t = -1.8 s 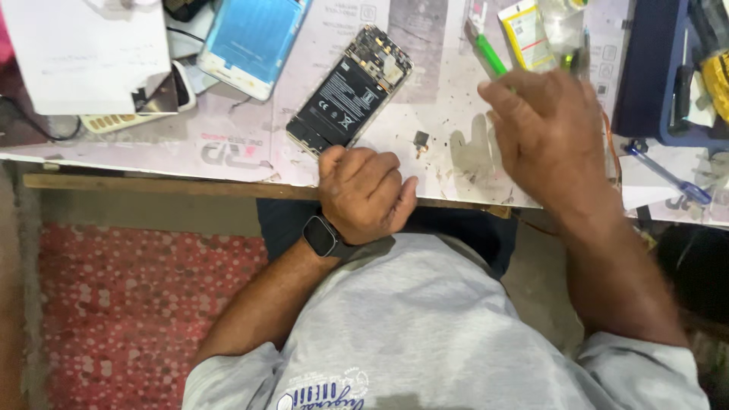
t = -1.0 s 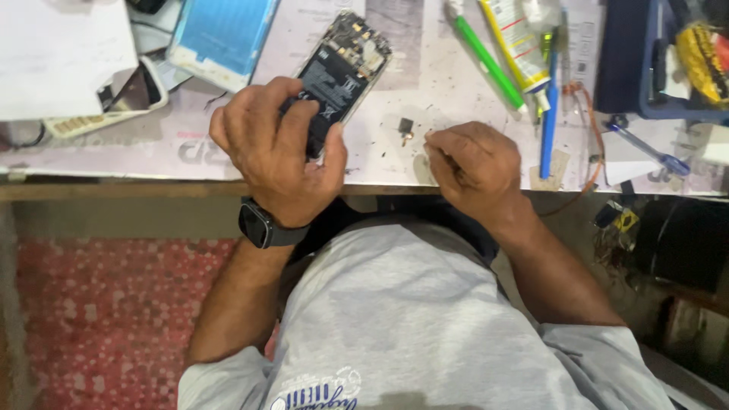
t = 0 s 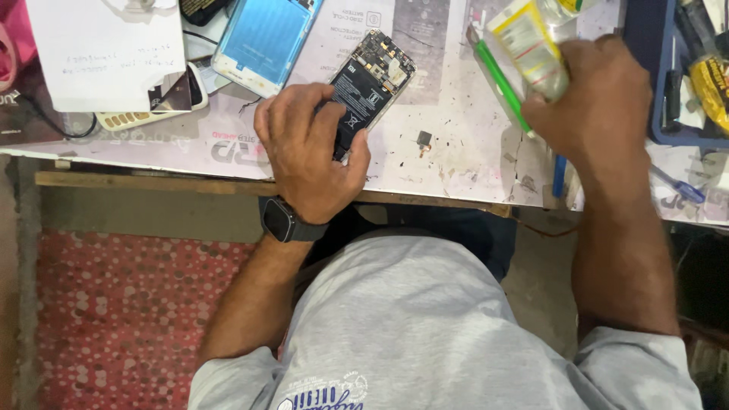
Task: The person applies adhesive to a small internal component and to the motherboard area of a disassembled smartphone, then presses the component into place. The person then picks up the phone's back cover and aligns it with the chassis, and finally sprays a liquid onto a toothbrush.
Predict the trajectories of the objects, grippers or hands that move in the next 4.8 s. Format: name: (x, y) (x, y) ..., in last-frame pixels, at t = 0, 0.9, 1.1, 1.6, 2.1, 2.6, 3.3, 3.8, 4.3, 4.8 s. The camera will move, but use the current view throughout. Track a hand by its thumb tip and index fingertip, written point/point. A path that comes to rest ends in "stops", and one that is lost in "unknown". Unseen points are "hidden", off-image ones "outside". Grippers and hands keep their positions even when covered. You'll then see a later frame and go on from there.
yellow adhesive tube: (532, 49) (564, 147) (586, 157) (642, 202) (658, 213) (691, 217) (698, 213) outside outside (500, 88)
small white tube cap: hidden (446, 163) (452, 164) (478, 164) (494, 168) (503, 161) (516, 167) (482, 153) (509, 144) hidden
left hand: (363, 131)/(343, 108) (448, 174)/(446, 151) (458, 172)/(453, 156) (485, 178)/(467, 167) (497, 172)/(476, 165) (533, 188)/(503, 159) (515, 181)/(500, 158) (470, 149)/(478, 145) (470, 156)/(493, 123) (363, 152)/(320, 79)
right hand: (540, 93)/(563, 50) (500, 153)/(500, 125) (501, 161)/(506, 127) (510, 181)/(533, 150) (524, 183)/(542, 151) (556, 180)/(571, 155) (548, 167)/(560, 140) (637, 144)/(634, 129) (609, 158)/(607, 134) (452, 103)/(477, 69)

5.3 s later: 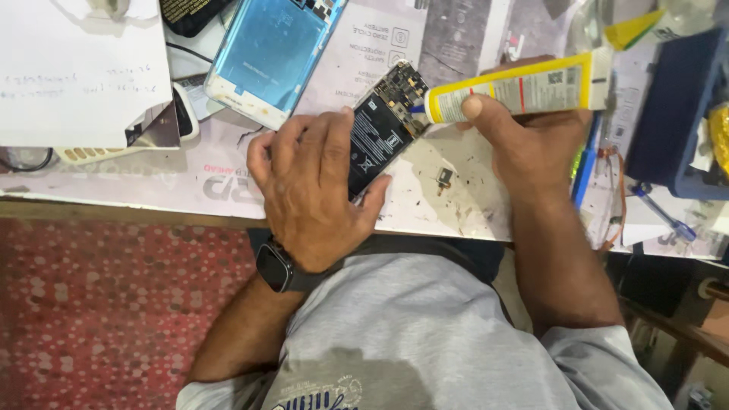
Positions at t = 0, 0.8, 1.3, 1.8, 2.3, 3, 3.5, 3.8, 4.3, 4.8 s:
yellow adhesive tube: (515, 91) (493, 65) (486, 94) (490, 95) (534, 154) (590, 220) (585, 257) (572, 238) (607, 253) (637, 246)
left hand: (384, 178)/(344, 108) (369, 161)/(329, 94) (371, 161)/(330, 96) (372, 162)/(328, 95) (402, 221)/(395, 217) (491, 281)/(498, 288) (476, 291)/(471, 291) (479, 283)/(472, 292) (457, 239)/(454, 243) (524, 294)/(488, 296)
right hand: (475, 102)/(496, 78) (457, 77)/(472, 56) (448, 97)/(471, 73) (449, 105)/(467, 74) (533, 166)/(510, 150) (573, 234)/(564, 199) (533, 278)/(554, 234) (529, 253)/(543, 220) (567, 259)/(579, 230) (620, 256)/(618, 227)

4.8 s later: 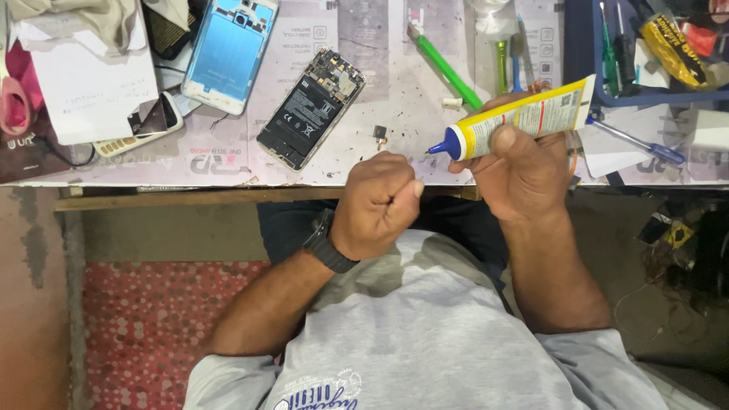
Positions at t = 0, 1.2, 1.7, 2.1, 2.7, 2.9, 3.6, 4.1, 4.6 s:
yellow adhesive tube: (521, 120) (516, 175) (544, 148) (513, 135) (484, 122) (476, 80) (406, 23) (399, 17) (393, 13)
left hand: (422, 185)/(396, 199) (407, 164)/(399, 159) (393, 164)/(387, 180) (424, 186)/(416, 165) (345, 156)/(345, 166) (275, 136)/(284, 154) (314, 136)/(276, 83) (301, 117)/(268, 76) (301, 117)/(271, 81)
right hand: (505, 131)/(501, 108) (469, 175)/(494, 152) (515, 166)/(511, 140) (508, 147)/(496, 119) (453, 139)/(464, 112) (475, 95)/(458, 82) (380, 42)/(394, 17) (377, 39)/(391, 19) (371, 36)/(386, 20)

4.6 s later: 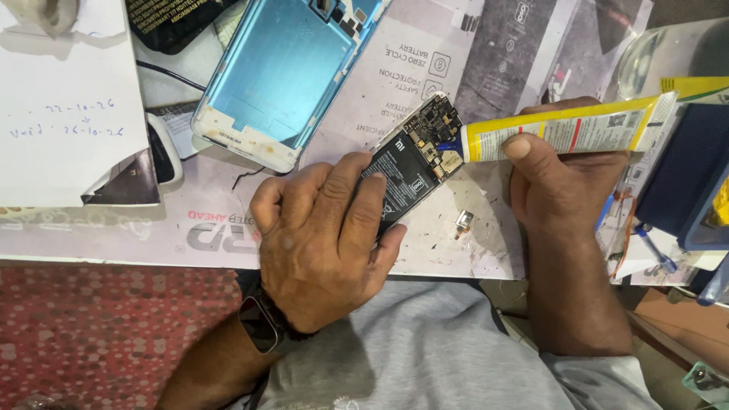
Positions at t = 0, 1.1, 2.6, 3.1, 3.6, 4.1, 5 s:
yellow adhesive tube: (563, 130) (560, 159) (563, 166) (552, 170) (566, 167) (564, 167) (560, 173)
right hand: (517, 140)/(541, 123) (510, 152)/(546, 131) (513, 160)/(558, 135) (501, 168)/(546, 138) (512, 156)/(556, 131) (508, 159)/(553, 132) (507, 164)/(548, 134)

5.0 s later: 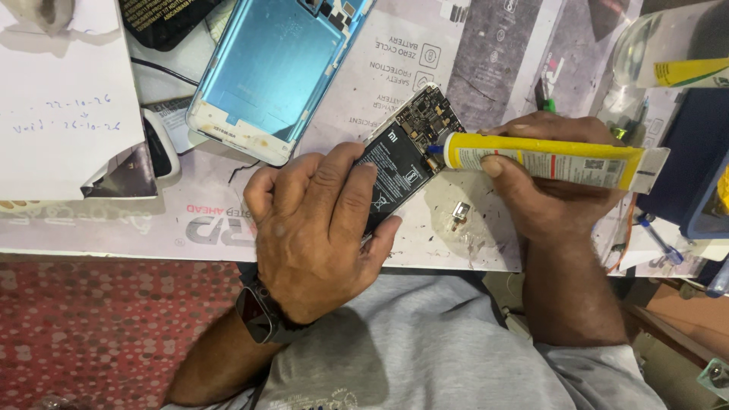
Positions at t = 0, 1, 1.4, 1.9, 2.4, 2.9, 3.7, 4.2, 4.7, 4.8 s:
yellow adhesive tube: (548, 161) (553, 157) (551, 161) (545, 159) (543, 160) (548, 154) (582, 146) outside outside (719, 292)
left hand: (393, 220)/(367, 165) (394, 221)/(367, 165) (393, 221)/(366, 165) (392, 222)/(365, 166) (394, 219)/(366, 165) (394, 221)/(367, 164) (398, 230)/(371, 171) (439, 249)/(463, 241) (515, 241)/(534, 238) (537, 230)/(547, 224)
right hand: (496, 154)/(534, 122) (501, 153)/(535, 126) (498, 156)/(535, 125) (495, 156)/(528, 125) (490, 157)/(528, 126) (491, 147)/(530, 117) (531, 139)/(566, 124) (715, 323)/outside (727, 317)/(725, 283) (718, 307)/(711, 272)

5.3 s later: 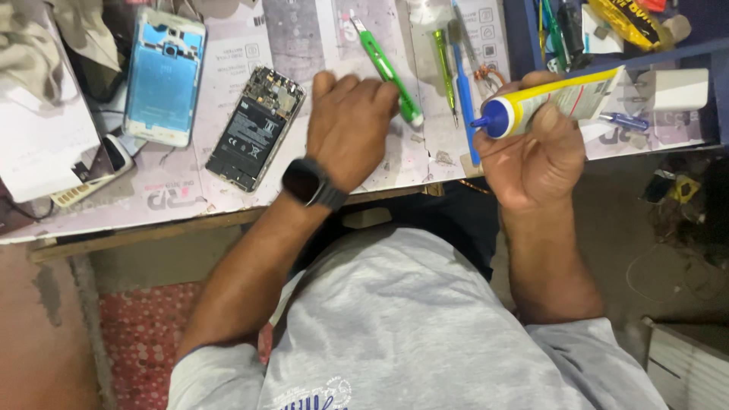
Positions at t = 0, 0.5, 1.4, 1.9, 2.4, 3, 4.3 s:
yellow adhesive tube: (551, 101) (455, 118) (441, 126) (436, 124) (437, 125) (435, 125) (452, 141)
small white tube cap: (381, 123) (362, 158) (365, 164) (361, 164) (363, 162) (360, 162) hidden
left hand: (389, 109)/(395, 105) (368, 162)/(369, 146) (360, 166)/(370, 151) (357, 170)/(367, 152) (360, 166)/(368, 152) (358, 164)/(366, 149) (374, 152)/(368, 158)
right hand: (553, 113)/(530, 88) (467, 131)/(438, 114) (451, 131)/(422, 116) (447, 127)/(418, 124) (447, 130)/(417, 118) (445, 130)/(419, 123) (414, 154)/(429, 127)

